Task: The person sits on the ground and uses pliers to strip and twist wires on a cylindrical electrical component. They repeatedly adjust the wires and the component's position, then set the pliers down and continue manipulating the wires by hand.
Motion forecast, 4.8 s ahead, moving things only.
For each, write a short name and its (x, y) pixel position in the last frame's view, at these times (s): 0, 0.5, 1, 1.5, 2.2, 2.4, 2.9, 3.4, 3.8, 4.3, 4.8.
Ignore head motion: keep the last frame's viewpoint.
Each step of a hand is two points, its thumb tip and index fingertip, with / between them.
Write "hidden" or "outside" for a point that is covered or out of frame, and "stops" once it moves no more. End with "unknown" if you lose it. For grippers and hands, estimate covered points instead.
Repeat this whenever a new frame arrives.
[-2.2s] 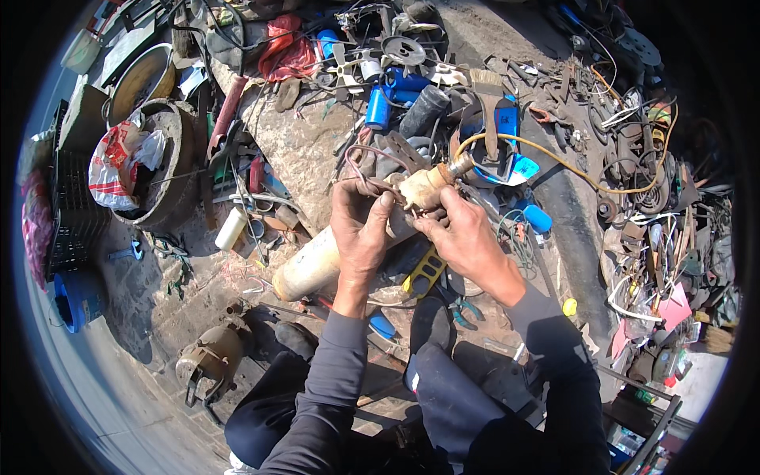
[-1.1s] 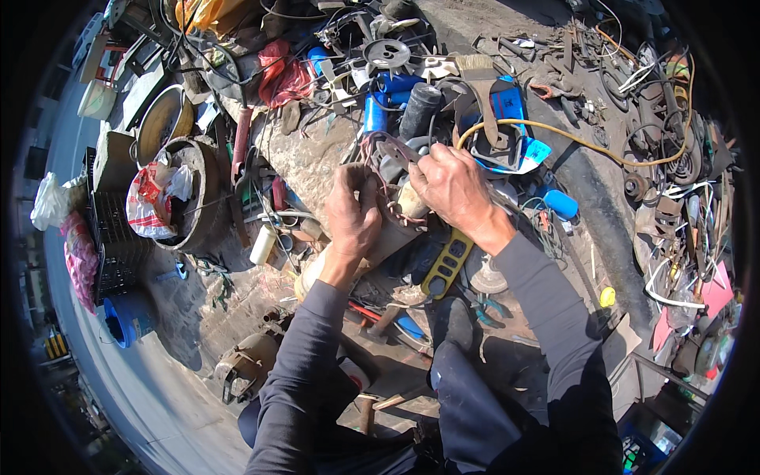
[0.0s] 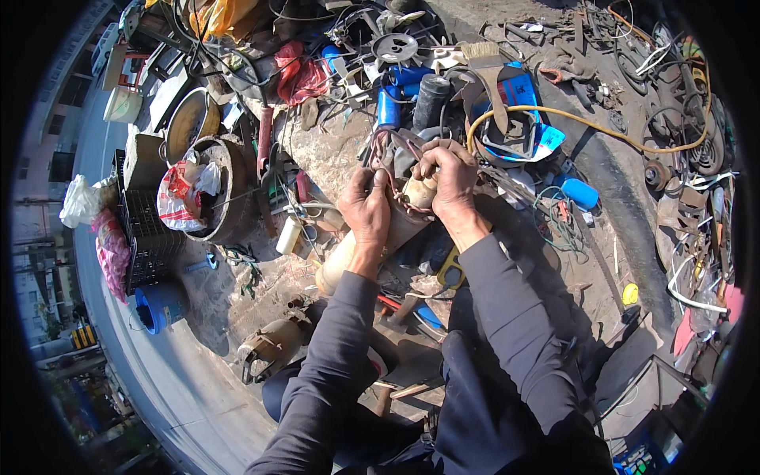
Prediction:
teal-handled needle-nose pliers: (498, 298) (498, 298) (498, 298) (500, 299) (434, 245) (432, 238) (423, 228) (417, 231) (407, 235) (413, 231) (414, 252)
left hand: (380, 171)/(377, 172) (382, 171)/(384, 179) (378, 166)/(381, 170) (389, 169)/(387, 181) (395, 170)/(396, 176) (397, 171)/(397, 177) (400, 172)/(399, 179) (405, 171)/(401, 178) (404, 172)/(399, 180) (402, 177)/(392, 181) (403, 180)/(393, 183)
right hand: (430, 154)/(425, 151) (455, 162)/(473, 149) (527, 300)/(535, 289) (508, 309)/(513, 288) (449, 253)/(456, 267) (445, 242)/(453, 259) (449, 238)/(461, 254) (443, 231)/(456, 249) (436, 232)/(441, 254) (444, 226)/(447, 249) (443, 254)/(443, 270)

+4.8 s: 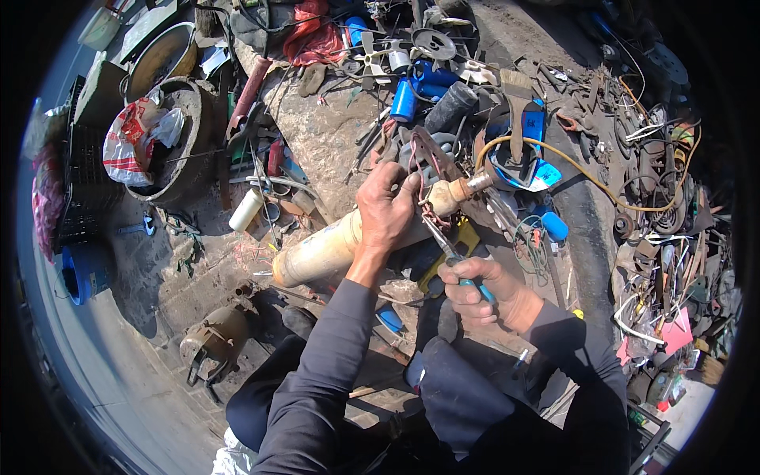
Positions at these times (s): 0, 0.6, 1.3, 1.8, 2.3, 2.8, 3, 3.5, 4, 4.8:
teal-handled needle-nose pliers: (457, 261) (436, 268) (452, 264) (448, 258) (451, 256) (447, 256) (448, 256) (449, 252) (439, 257) (436, 270)
right hand: (460, 265)/(460, 281) (440, 265)/(418, 285) (446, 282)/(460, 276) (447, 273)/(463, 271) (448, 269)/(465, 272) (444, 268)/(461, 268) (444, 267)/(462, 268) (441, 263)/(459, 265) (433, 261)/(427, 273) (455, 254)/(426, 268)

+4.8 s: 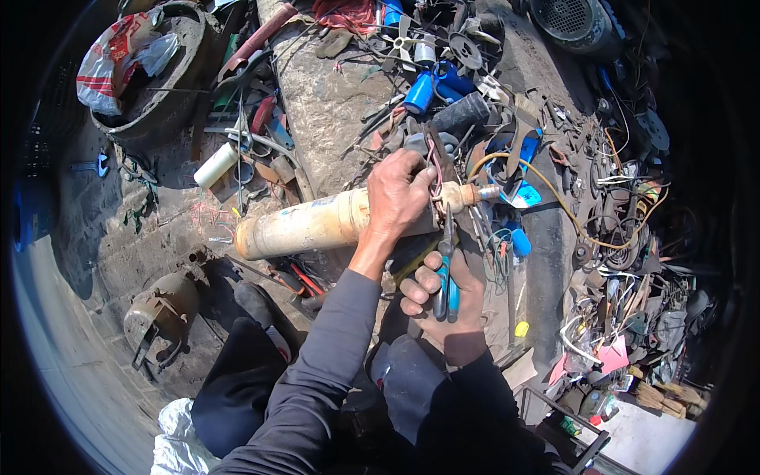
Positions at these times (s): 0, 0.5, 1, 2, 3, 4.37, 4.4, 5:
cream cylindrical pump with wires: (360, 218) (362, 217) (365, 217) (365, 217) (367, 219) (392, 217) (391, 217) (400, 214)
teal-handled needle-nose pliers: (448, 264) (467, 265) (465, 263) (461, 262) (456, 267) (458, 321) (458, 321) hidden
left hand: (430, 172)/(420, 170) (431, 168)/(420, 163) (433, 170)/(423, 166) (440, 177)/(430, 170) (432, 170)/(423, 166) (419, 173)/(421, 159) (418, 171)/(423, 158) (410, 144)/(421, 144)
right hand: (460, 251)/(434, 260) (461, 277)/(451, 282) (455, 275)/(452, 280) (460, 268)/(450, 288) (461, 270)/(431, 287) (461, 180)/(450, 184) (457, 178)/(447, 184) (443, 169)/(437, 177)

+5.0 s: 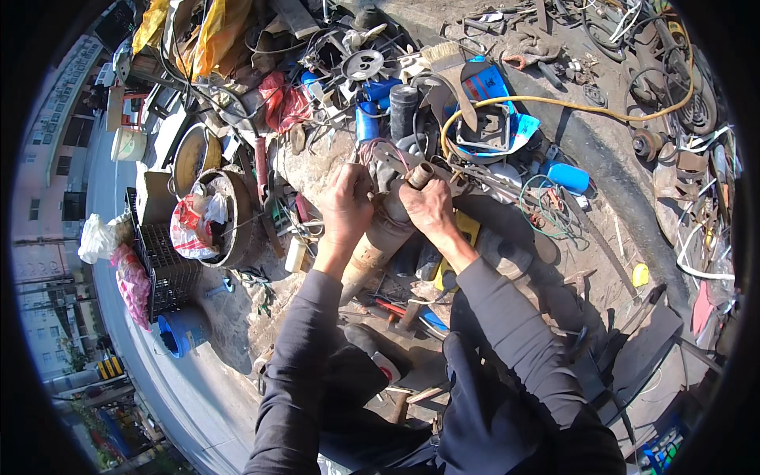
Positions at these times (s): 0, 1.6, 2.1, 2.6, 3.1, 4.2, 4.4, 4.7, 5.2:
cream cylindrical pump with wires: (385, 235) (384, 239) (384, 239) (382, 240) (399, 237) (370, 256) (367, 253) (356, 259) (365, 260)
left hand: (359, 180)/(360, 177) (397, 194)/(383, 203) (384, 182)/(377, 198) (381, 177)/(379, 178) (391, 174)/(396, 171) (420, 229)/(408, 202) (420, 232)/(409, 201) (414, 222)/(380, 193) (416, 225)/(381, 198)
right hand: (398, 178)/(408, 184) (408, 189)/(411, 193) (411, 193)/(412, 191) (407, 192)/(411, 193) (416, 194)/(420, 199) (426, 157)/(428, 165) (442, 177)/(448, 167) (408, 218)/(396, 209) (435, 234)/(416, 224)

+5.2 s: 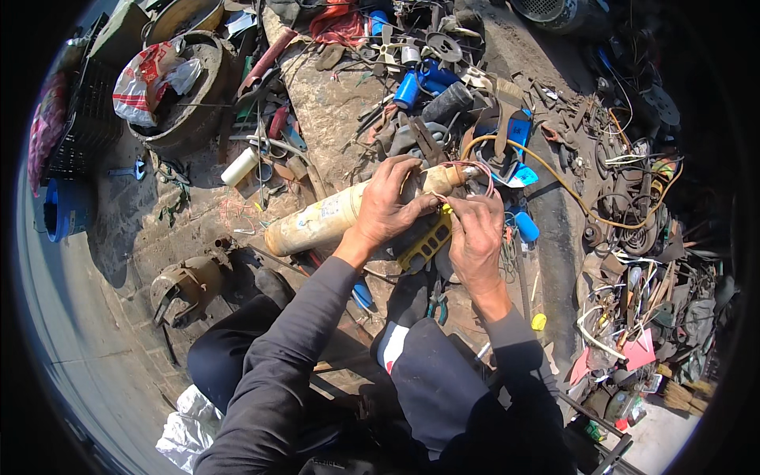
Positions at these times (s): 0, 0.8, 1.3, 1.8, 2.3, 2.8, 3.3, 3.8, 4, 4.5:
cream cylindrical pump with wires: (368, 207) (362, 206) (360, 205) (361, 207) (360, 205) (361, 207) (359, 206) (362, 206) (374, 206) (399, 202)
left hand: (432, 199)/(418, 160) (428, 209)/(408, 160) (429, 209)/(406, 160) (428, 210)/(404, 161) (427, 206)/(403, 159) (428, 209)/(404, 159) (426, 208)/(402, 161) (406, 183)/(402, 164) (406, 177)/(403, 158) (403, 176)/(401, 173)
right hand: (455, 215)/(452, 199) (442, 194)/(446, 185) (443, 190)/(450, 189) (443, 189)/(461, 201) (432, 205)/(446, 207) (447, 182)/(464, 195) (436, 178)/(449, 184) (422, 171)/(430, 170) (417, 166)/(424, 163) (451, 184)/(453, 178)

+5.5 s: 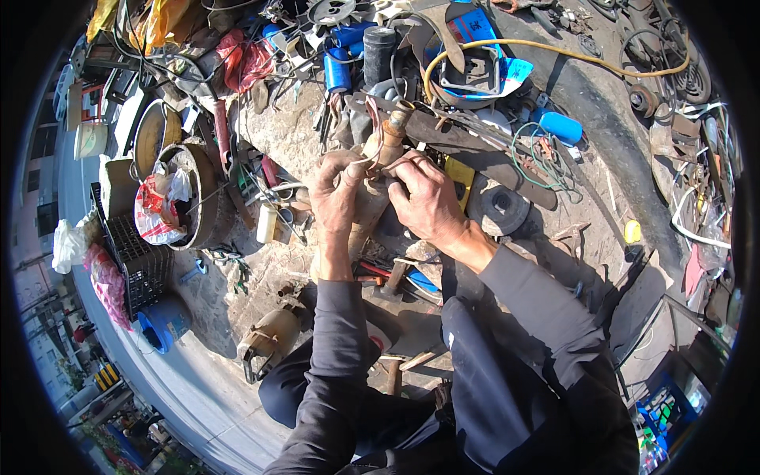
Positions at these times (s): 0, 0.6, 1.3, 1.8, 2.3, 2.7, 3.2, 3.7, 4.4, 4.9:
cream cylindrical pump with wires: (368, 199) (369, 196) (359, 201) (353, 204) stops
teal-handled needle-nose pliers: (494, 263) (494, 263) (495, 265) (501, 264) (439, 206) (433, 195) (424, 201) (408, 220) (416, 214) (427, 213)
left hand: (358, 164)/(358, 166) (342, 156)/(347, 156) (360, 159)/(360, 160) (371, 161)/(369, 164) (372, 160)/(371, 164) (371, 161)/(372, 164) (371, 161)/(370, 166) (362, 168)/(363, 175) stops
right hand: (393, 180)/(394, 171) (512, 224)/(518, 214) (495, 293)/(508, 252) (508, 271)/(507, 261) (443, 221)/(451, 232) (439, 206)/(448, 221) (418, 215)/(442, 230) (401, 219)/(407, 247) (412, 228)/(422, 238) (419, 223)/(431, 234)

